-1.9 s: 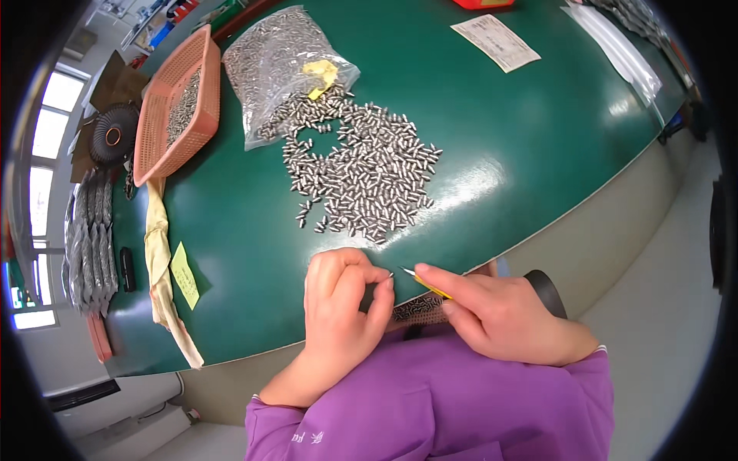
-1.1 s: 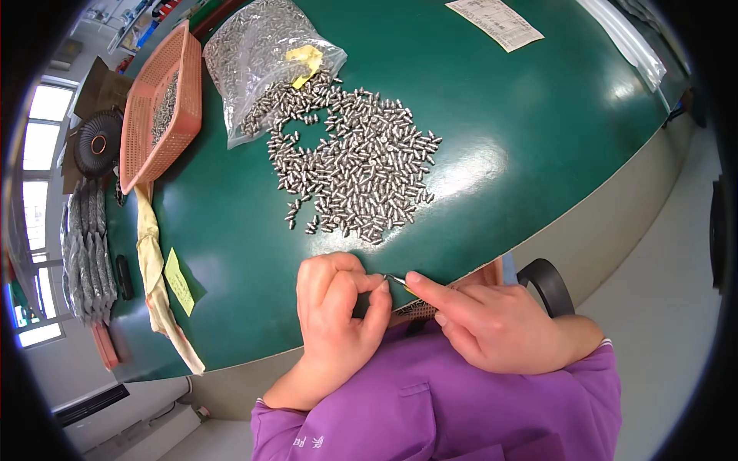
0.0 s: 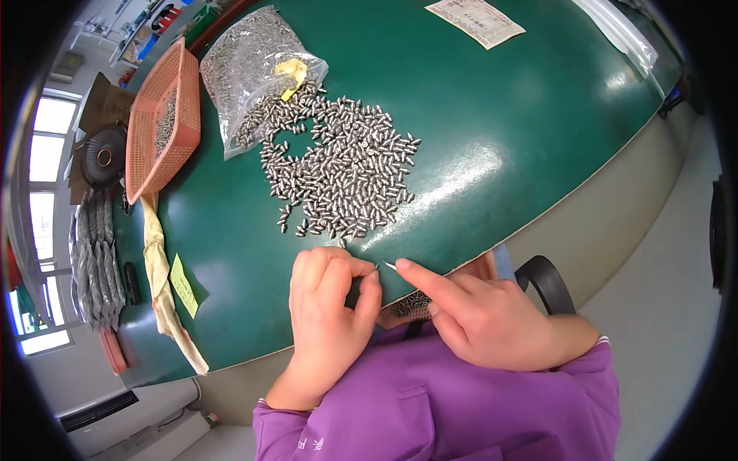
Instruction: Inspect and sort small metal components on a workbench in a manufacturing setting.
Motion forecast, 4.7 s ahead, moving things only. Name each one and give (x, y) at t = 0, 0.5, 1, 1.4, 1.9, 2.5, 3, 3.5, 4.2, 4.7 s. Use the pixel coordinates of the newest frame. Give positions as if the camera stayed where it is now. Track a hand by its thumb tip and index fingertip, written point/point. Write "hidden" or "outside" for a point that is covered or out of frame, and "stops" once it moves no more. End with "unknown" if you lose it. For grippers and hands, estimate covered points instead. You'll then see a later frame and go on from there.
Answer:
yellow utility knife: (412, 280) (410, 279) (420, 262) (462, 270) (406, 284) (394, 285) (391, 286) (408, 280) (403, 277) (394, 283)
small silver metal component: hidden hidden (331, 254) (331, 254) (359, 272) (360, 272) (366, 279) hidden hidden hidden
small silver metal component: hidden hidden hidden hidden hidden hidden hidden (338, 236) (356, 263) (364, 268)
left hand: (367, 276)/(363, 274) (371, 275)/(367, 272) (370, 296)/(367, 293) (329, 266)/(319, 252) (358, 276)/(351, 274) (358, 279)/(349, 279) (361, 282)/(354, 282) (332, 244)/(324, 242) (346, 271)/(340, 270) (356, 278)/(349, 278)
right hand: (443, 305)/(404, 264) (440, 308)/(406, 264) (443, 288)/(408, 238) (464, 288)/(439, 238) (434, 311)/(395, 274) (413, 317)/(387, 271) (419, 313)/(386, 266) (437, 306)/(397, 268) (438, 305)/(393, 265) (418, 317)/(386, 271)

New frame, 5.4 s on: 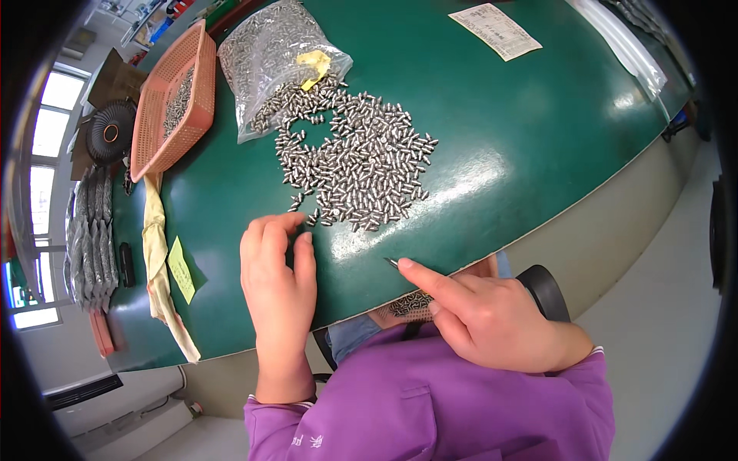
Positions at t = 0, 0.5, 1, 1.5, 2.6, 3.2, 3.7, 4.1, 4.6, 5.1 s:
yellow utility knife: (414, 275) (401, 283) (401, 284) (415, 282) (403, 279) (414, 282) (421, 273) (406, 277) (403, 280) (430, 271)
small silver metal component: (314, 217) (373, 270) (372, 268) hidden hidden hidden hidden hidden hidden hidden
small silver metal component: hidden hidden hidden hidden (372, 265) (387, 295) hidden hidden hidden hidden
small silver metal component: hidden hidden hidden hidden hidden hidden (377, 252) (377, 261) (380, 264) (391, 278)
left hand: (302, 238)/(298, 226) (364, 276)/(357, 276) (365, 276)/(356, 279) (361, 258)/(349, 249) (361, 274)/(359, 237) (371, 297)/(374, 261) (367, 253)/(368, 247) (365, 267)/(354, 237) (368, 268)/(354, 246) (357, 250)/(352, 235)
right hand: (442, 304)/(403, 260) (435, 315)/(395, 277) (426, 319)/(397, 273) (445, 310)/(406, 270) (421, 312)/(400, 267) (437, 314)/(407, 266) (448, 302)/(413, 258) (436, 307)/(401, 265) (432, 325)/(403, 265) (453, 298)/(422, 252)

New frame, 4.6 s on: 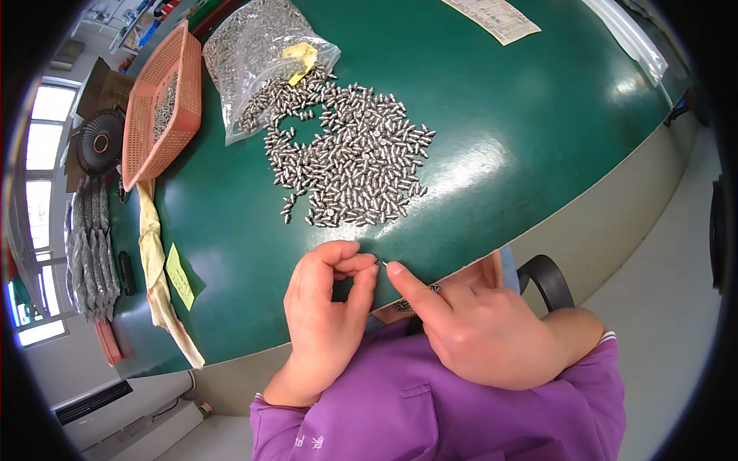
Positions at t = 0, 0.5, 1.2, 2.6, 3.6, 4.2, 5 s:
yellow utility knife: (402, 279) (430, 269) (409, 269) (409, 274) (423, 273) (402, 277) (416, 284)
small silver metal component: (378, 263) (390, 278) (390, 278) hidden hidden hidden hidden
small silver metal component: hidden hidden hidden hidden hidden (347, 229) (355, 251)
left hand: (367, 268)/(350, 247) (353, 250)/(348, 236) (370, 262)/(363, 262) (369, 267)/(361, 269) (327, 249)/(322, 237) (360, 271)/(351, 274) (328, 264)/(325, 257)
right hand: (434, 324)/(402, 265) (455, 295)/(420, 251) (422, 306)/(401, 257) (443, 304)/(403, 263) (444, 302)/(415, 252) (436, 308)/(393, 269) (444, 307)/(403, 266)

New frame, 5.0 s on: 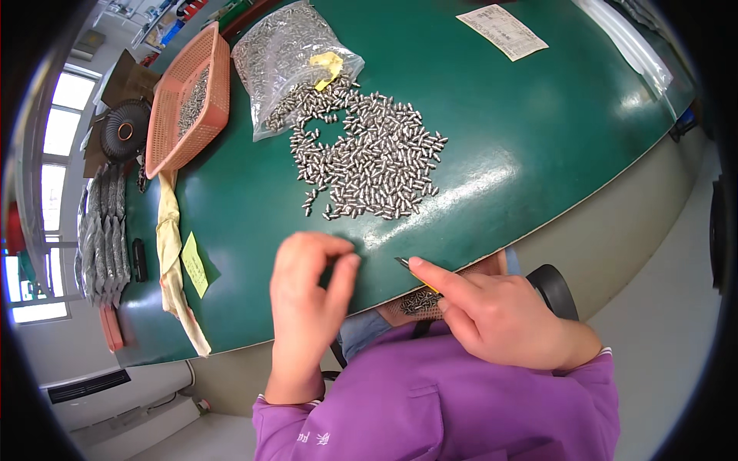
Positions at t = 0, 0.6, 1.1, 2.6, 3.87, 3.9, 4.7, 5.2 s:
yellow utility knife: (426, 279) (418, 276) (408, 278) (406, 278) (470, 176) stops
small silver metal component: (370, 246) (376, 261) (382, 265) hidden hidden hidden hidden hidden
small silver metal component: (327, 210) (327, 210) (327, 210) (378, 263) hidden hidden hidden hidden
left hand: (343, 257)/(341, 249) (368, 267)/(359, 264) (375, 272)/(365, 272) (372, 268)/(362, 272) (359, 209)/(330, 142) (363, 212)/(333, 143) (379, 221)/(354, 143) (308, 131)/(286, 101)
right hand: (451, 304)/(415, 260) (446, 306)/(411, 263) (431, 314)/(404, 267) (427, 312)/(400, 263) (470, 199)/(454, 144) stops

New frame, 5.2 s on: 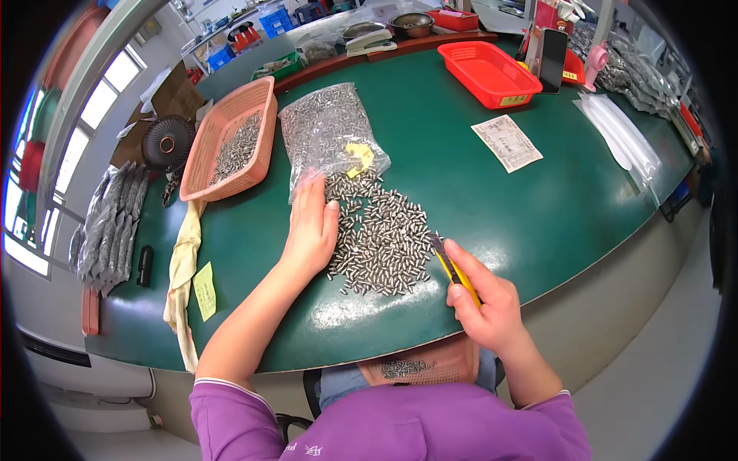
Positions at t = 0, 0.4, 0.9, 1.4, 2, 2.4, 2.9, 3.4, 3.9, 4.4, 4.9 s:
yellow utility knife: (454, 269) (452, 268) (456, 269) (460, 266) (453, 219) (414, 168) (393, 192) (329, 230) (417, 184) (544, 247) (541, 266)
pile of small metal components: (381, 239) (381, 239) (377, 237) (377, 237) (377, 237) (392, 229) (384, 236) stops
small silver metal component: hidden (264, 238) (262, 248) (260, 257) (305, 222) hidden hidden hidden hidden hidden hidden
left hand: (332, 205)/(319, 173) (351, 221)/(357, 194) (239, 252)/(243, 239) (254, 264)/(258, 254) (305, 225)/(307, 215) (318, 227)/(316, 215) (320, 222)/(319, 211) (268, 194)/(263, 187) (274, 195)/(271, 185) (315, 232)/(317, 222) (332, 237)/(330, 228)
right hand: (451, 289)/(447, 244) (451, 289)/(446, 244) (452, 291)/(449, 247) (457, 292)/(454, 245) (451, 240)/(444, 219) (411, 187)/(421, 176) (391, 211)/(392, 198) (339, 241)/(338, 227) (405, 207)/(402, 184) (517, 261)/(511, 241) (519, 274)/(514, 256)

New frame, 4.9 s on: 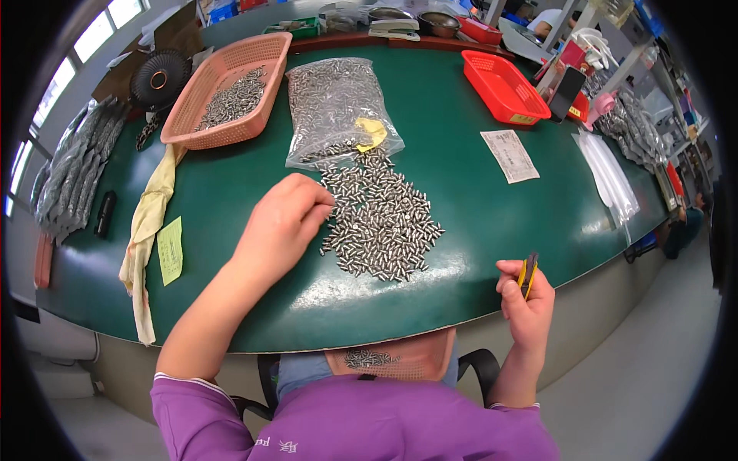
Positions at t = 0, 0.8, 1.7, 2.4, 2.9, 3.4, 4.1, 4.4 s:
yellow utility knife: (527, 274) (412, 330) (385, 333) (400, 332) (398, 328) (391, 329) stops
small silver metal component: hidden (362, 309) (359, 316) (372, 346) hidden hidden hidden hidden
small silver metal component: hidden hidden hidden hidden (356, 297) (359, 313) (363, 314) (362, 324)
left hand: (325, 211)/(325, 202) (357, 316)/(362, 302) (349, 320)/(350, 313) (358, 346)/(366, 330) (347, 300)/(349, 294) (348, 317)/(351, 308) (350, 316)/(352, 312) (354, 328)/(356, 320)
right hand: (507, 278)/(501, 261) (417, 353)/(412, 311) (398, 365)/(387, 323) (415, 361)/(401, 321) (411, 354)/(399, 313) (408, 358)/(392, 317) (397, 363)/(391, 318) (400, 360)/(390, 318)

